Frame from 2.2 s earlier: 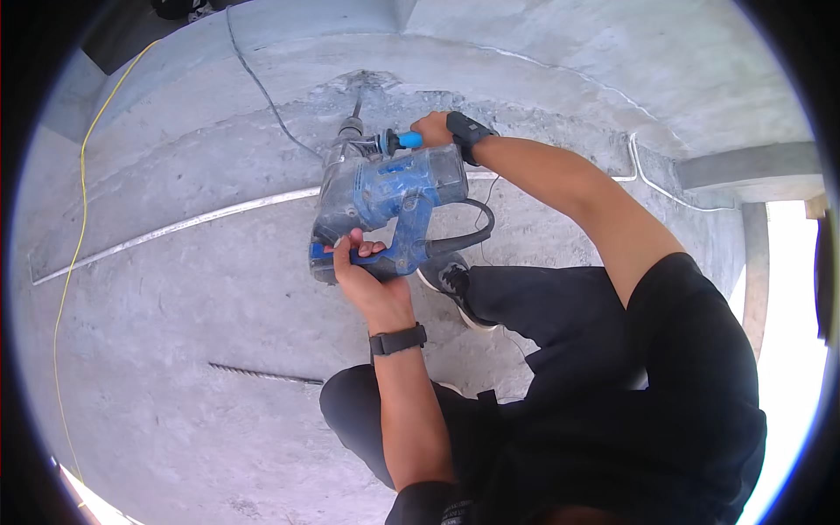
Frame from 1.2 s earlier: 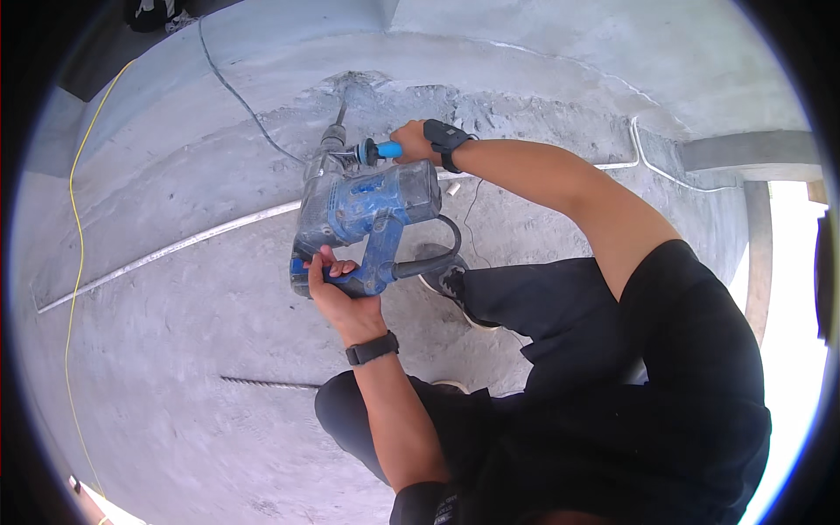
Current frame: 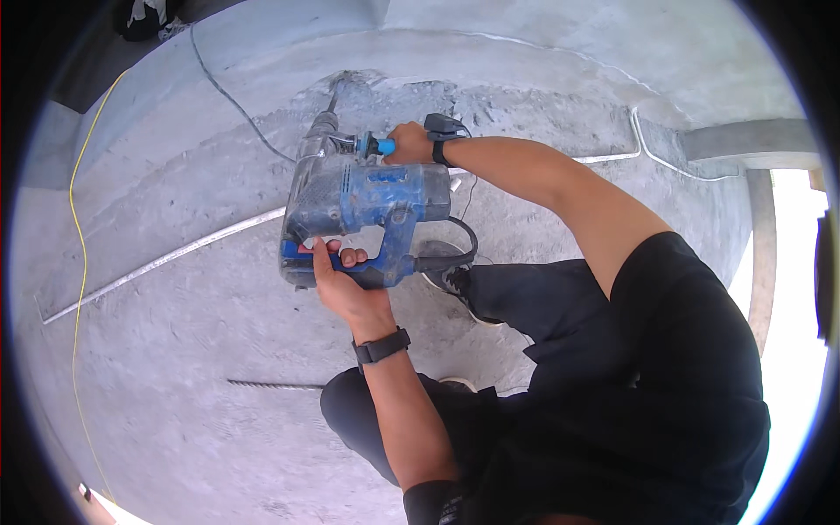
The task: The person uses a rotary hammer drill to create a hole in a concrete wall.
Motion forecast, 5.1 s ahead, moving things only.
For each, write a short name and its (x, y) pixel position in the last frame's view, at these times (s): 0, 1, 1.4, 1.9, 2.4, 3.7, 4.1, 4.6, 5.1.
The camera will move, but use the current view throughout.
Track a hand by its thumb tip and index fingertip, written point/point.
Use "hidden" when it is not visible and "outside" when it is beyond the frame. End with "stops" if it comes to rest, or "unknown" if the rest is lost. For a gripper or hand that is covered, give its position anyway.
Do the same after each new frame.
blue and grey rotary hammer drill: (353, 202) (362, 209) (382, 207) (364, 201) (372, 203) (383, 203) (384, 212) (382, 215) (382, 225)
left hand: (317, 239)/(324, 238) (324, 244)/(331, 244) (338, 243)/(347, 245) (323, 243)/(331, 250) (335, 247)/(341, 252) (366, 245)/(366, 248) (363, 252)/(369, 251) (362, 252)/(368, 249) (361, 264)/(370, 261)
right hand: (386, 160)/(392, 148) (391, 167)/(404, 158) (409, 159)/(412, 142) (403, 152)/(403, 135) (410, 151)/(416, 137) (413, 147)/(416, 136) (411, 158)/(413, 147) (400, 165)/(408, 160) (400, 170)/(407, 164)

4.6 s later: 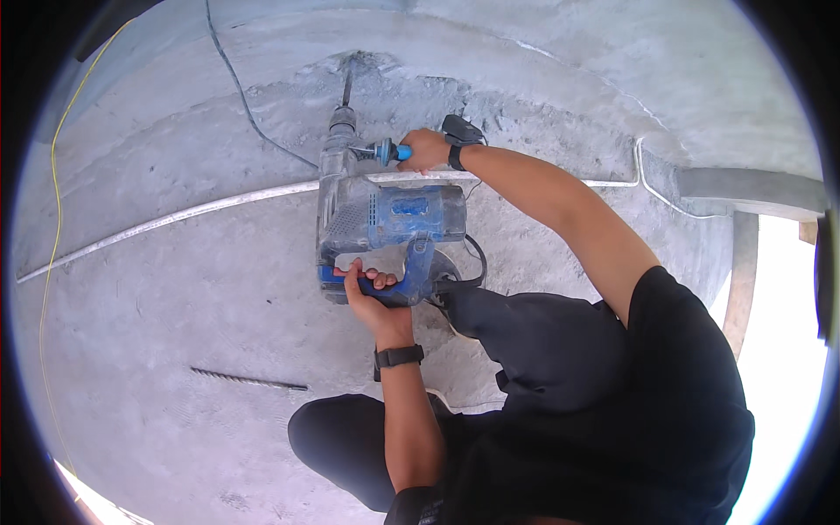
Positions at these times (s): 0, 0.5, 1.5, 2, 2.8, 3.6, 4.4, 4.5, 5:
blue and grey rotary hammer drill: (377, 220) (373, 229) (382, 220) (382, 219) (378, 216) (375, 217) (379, 213) (377, 214) (391, 209)
left hand: (353, 263)/(360, 260) (349, 272)/(358, 269) (350, 266)/(358, 255) (336, 281)/(347, 257) (336, 274)/(345, 255) (337, 273)/(345, 256) (345, 269)/(348, 256) (346, 269)/(348, 260) (355, 252)/(362, 246)
right hand: (401, 166)/(411, 161) (399, 169)/(407, 163) (401, 162)/(410, 154) (399, 164)/(409, 156) (401, 164)/(409, 156) (396, 168)/(404, 160) (400, 162)/(406, 154) (402, 161)/(409, 153) (416, 146)/(428, 138)

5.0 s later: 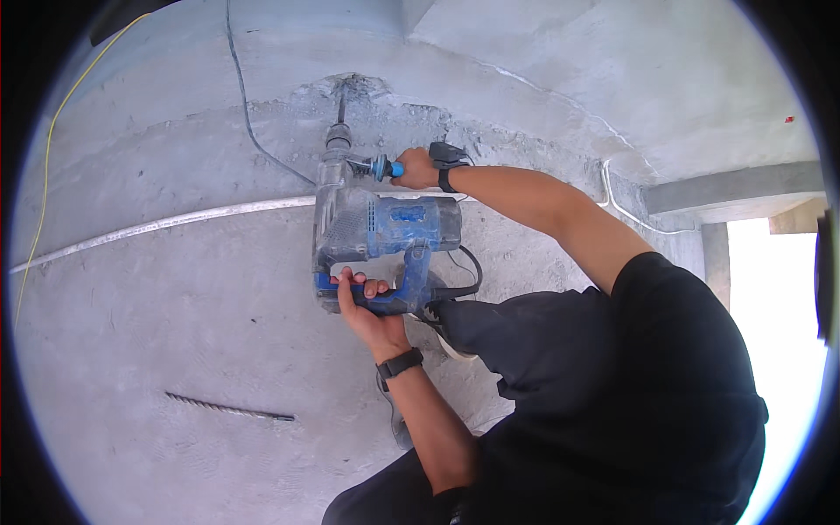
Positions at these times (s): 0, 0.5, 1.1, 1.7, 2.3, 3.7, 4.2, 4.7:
left hand: (342, 266)/(349, 260) (341, 263)/(343, 260) (338, 272)/(342, 265) (350, 273)/(358, 280) (347, 274)/(350, 279) (353, 268)/(351, 257) (352, 274)/(347, 261) (358, 275)/(354, 263)

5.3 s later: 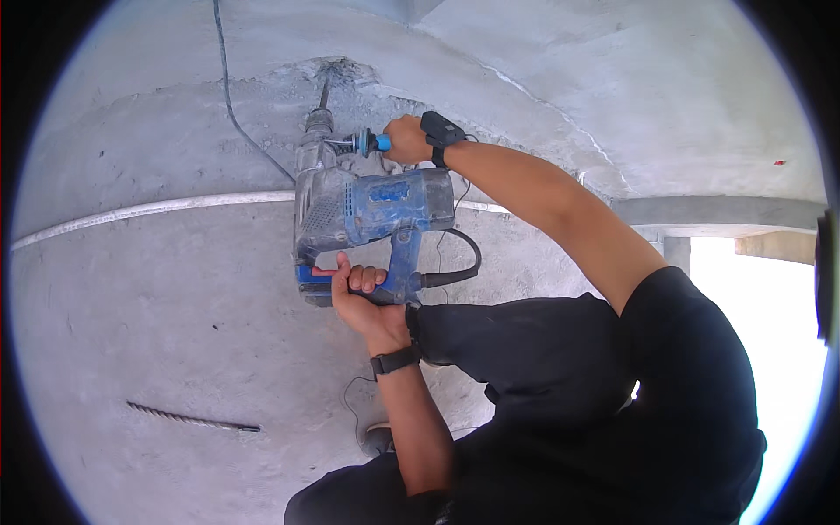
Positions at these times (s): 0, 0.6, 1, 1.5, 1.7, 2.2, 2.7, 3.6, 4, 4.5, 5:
blue and grey rotary hammer drill: (358, 211) (351, 231) (352, 230) (351, 236) (349, 231) (353, 223) (346, 230) (346, 232) (346, 233) (355, 228) (354, 231)
left hand: (338, 275)/(335, 264) (336, 274)/(335, 266) (331, 274)/(337, 267) (327, 275)/(340, 263) (306, 303)/(335, 267) (308, 317)/(324, 276) (309, 304)/(329, 274) unknown
right hand: (389, 158)/(395, 153) (374, 181)/(379, 169) (382, 177)/(378, 158) (377, 270)/(369, 255) (354, 283)/(346, 270) (273, 339)/(270, 309) (267, 344)/(248, 312) (265, 344)/(239, 312) (271, 329)/(258, 308) (435, 256)/(439, 243) (632, 212)/(641, 215)

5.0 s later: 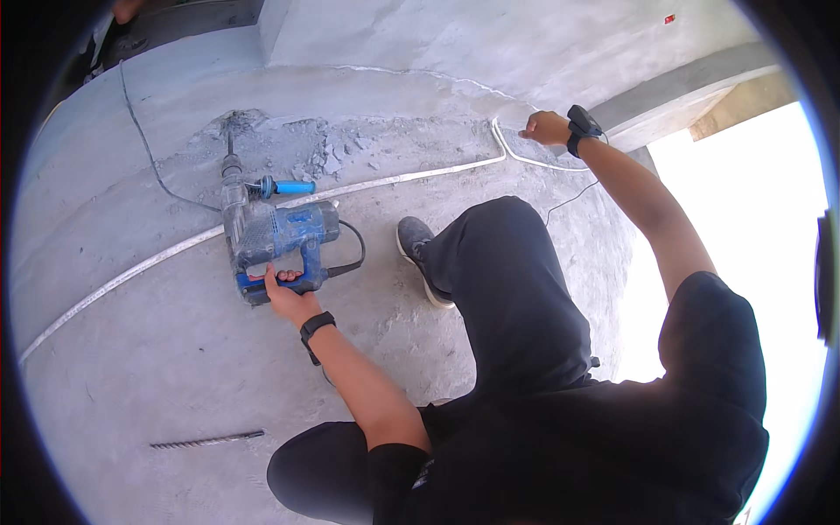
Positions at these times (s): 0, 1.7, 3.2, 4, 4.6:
left hand: (268, 263)/(274, 270) (268, 274)/(268, 262) (261, 278)/(266, 267) (267, 265)/(266, 257) (272, 256)/(272, 252)
right hand: (521, 133)/(533, 133) (277, 189)/(291, 183) (275, 196)/(290, 189) (283, 180)/(293, 173) (286, 175)/(297, 163)

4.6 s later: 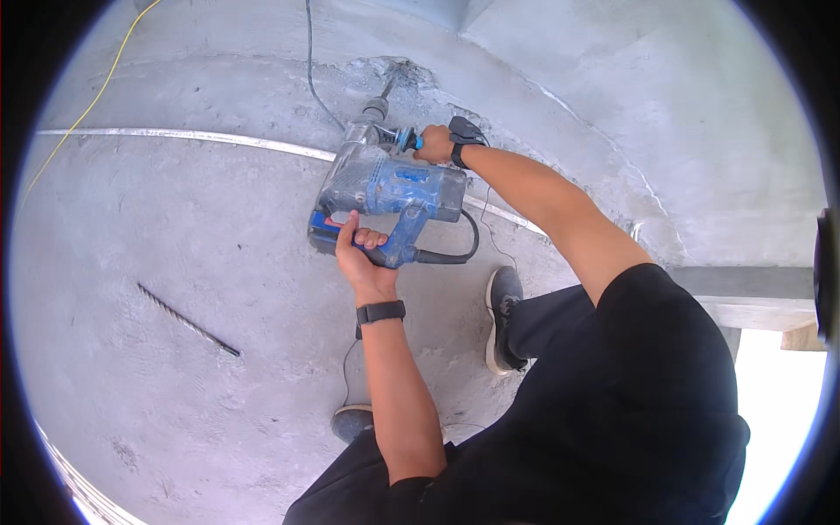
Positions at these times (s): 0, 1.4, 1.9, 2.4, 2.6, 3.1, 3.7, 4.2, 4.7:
blue and grey rotary hammer drill: (381, 189) (372, 193) (365, 205) (363, 252) (369, 245) (378, 236) (383, 237) (387, 224) (405, 245)
left hand: (342, 218)/(345, 214) (345, 223)/(343, 219) (341, 235)/(338, 230) (330, 297)/(329, 282) (337, 294)/(337, 280) (345, 276)/(346, 269) (350, 287)/(353, 278) (357, 278)/(361, 268) (391, 285)/(394, 290)
right hand: (411, 154)/(428, 149) (413, 149)/(425, 148) (407, 156)/(419, 157) (403, 191)/(410, 185) (411, 189)/(419, 181) (421, 172)/(428, 167) (425, 160)/(427, 160) (433, 150)/(437, 144) (440, 161)/(443, 155)

